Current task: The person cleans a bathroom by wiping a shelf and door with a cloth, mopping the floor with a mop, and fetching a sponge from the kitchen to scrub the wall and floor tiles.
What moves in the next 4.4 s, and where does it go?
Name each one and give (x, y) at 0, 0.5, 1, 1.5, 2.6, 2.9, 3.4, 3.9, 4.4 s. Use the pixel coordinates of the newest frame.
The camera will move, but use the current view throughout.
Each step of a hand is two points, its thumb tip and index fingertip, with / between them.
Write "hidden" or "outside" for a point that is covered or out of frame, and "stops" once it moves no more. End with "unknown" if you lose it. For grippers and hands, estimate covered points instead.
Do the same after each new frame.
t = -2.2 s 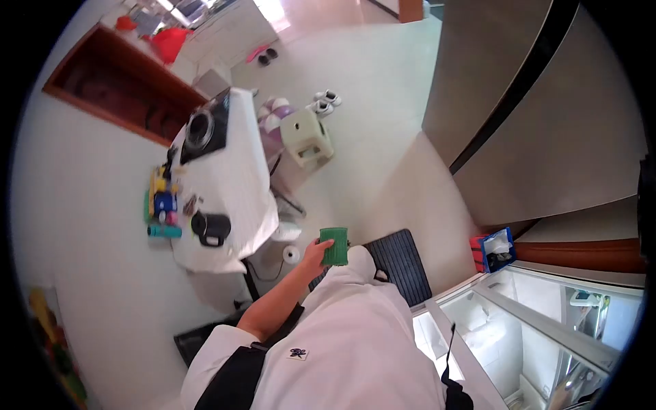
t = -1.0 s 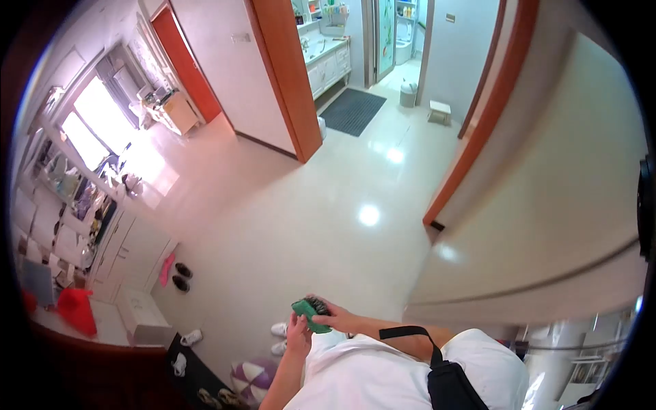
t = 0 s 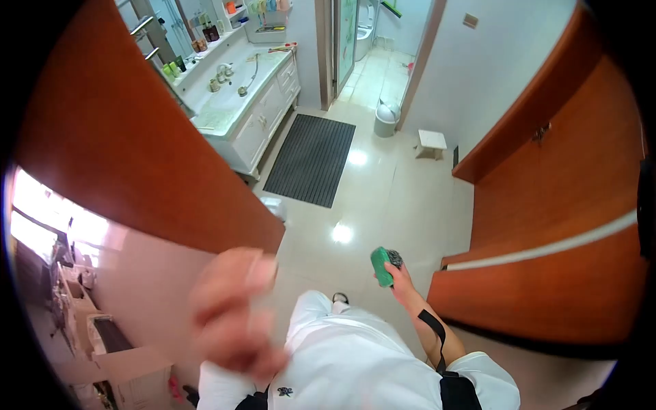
green sponge with steel wool scourer: (385, 264) (376, 110) (390, 51) (402, 37) (426, 50) (425, 65) (424, 69) (442, 93) (468, 81)
left hand: (283, 327)/(271, 304) (325, 1)/outside (320, 76)/(318, 78) (339, 50)/(338, 52) (405, 39)/(405, 40) (422, 49)/(423, 49) (427, 51)/(427, 52) (437, 63)/(438, 64) (454, 60)/(457, 60)
right hand: (386, 264)/(385, 256) (374, 105)/(375, 109) (389, 47)/(391, 52) (401, 34)/(404, 39) (425, 49)/(428, 52) (424, 66)/(427, 66) (424, 69)/(425, 68) (440, 92)/(444, 94) (467, 81)/(467, 81)

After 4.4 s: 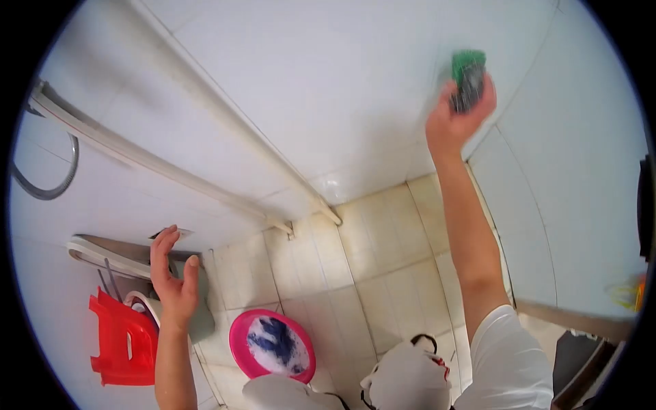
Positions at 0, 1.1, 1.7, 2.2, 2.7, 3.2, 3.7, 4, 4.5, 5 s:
green sponge with steel wool scourer: (467, 80) hidden hidden hidden hidden hidden hidden (482, 120) (465, 133) (450, 102)
left hand: (193, 259)/(180, 235) (155, 74)/(135, 49) (160, 84)/(136, 58) (155, 83)/(123, 53) (158, 79)/(124, 49) (158, 76)/(125, 44) (170, 75)/(130, 39) (178, 68)/(137, 28) (167, 109)/(136, 75) (182, 95)/(160, 57)

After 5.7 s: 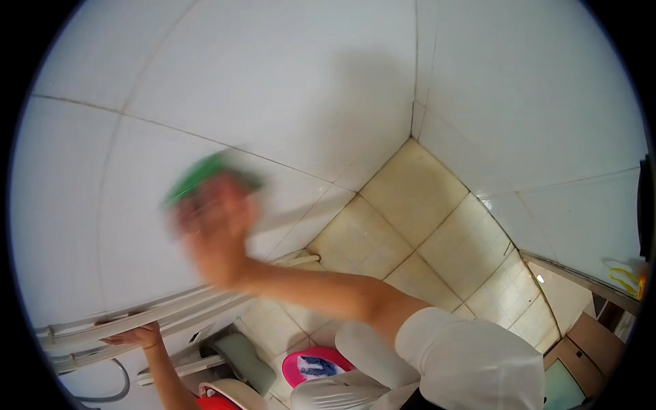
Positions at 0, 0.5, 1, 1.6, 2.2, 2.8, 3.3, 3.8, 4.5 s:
green sponge with steel wool scourer: (210, 188) (345, 189) (304, 219) (238, 265) (342, 215) (358, 200) (331, 229) (343, 212) (368, 224)
left hand: (139, 309)/(102, 317) (136, 312)/(105, 319) (140, 306)/(111, 311) (143, 306)/(122, 306) (136, 311)/(118, 315) (123, 323)/(112, 327) (124, 325)/(112, 329) (126, 320)/(113, 323) (131, 309)/(116, 315)
right hand: (205, 227)/(201, 203) (342, 189)/(357, 181) (290, 237)/(294, 222) (232, 279)/(252, 255) (342, 209)/(349, 199) (349, 206)/(351, 196) (329, 235)/(327, 228) (344, 223)/(343, 219) (375, 230)/(368, 215)

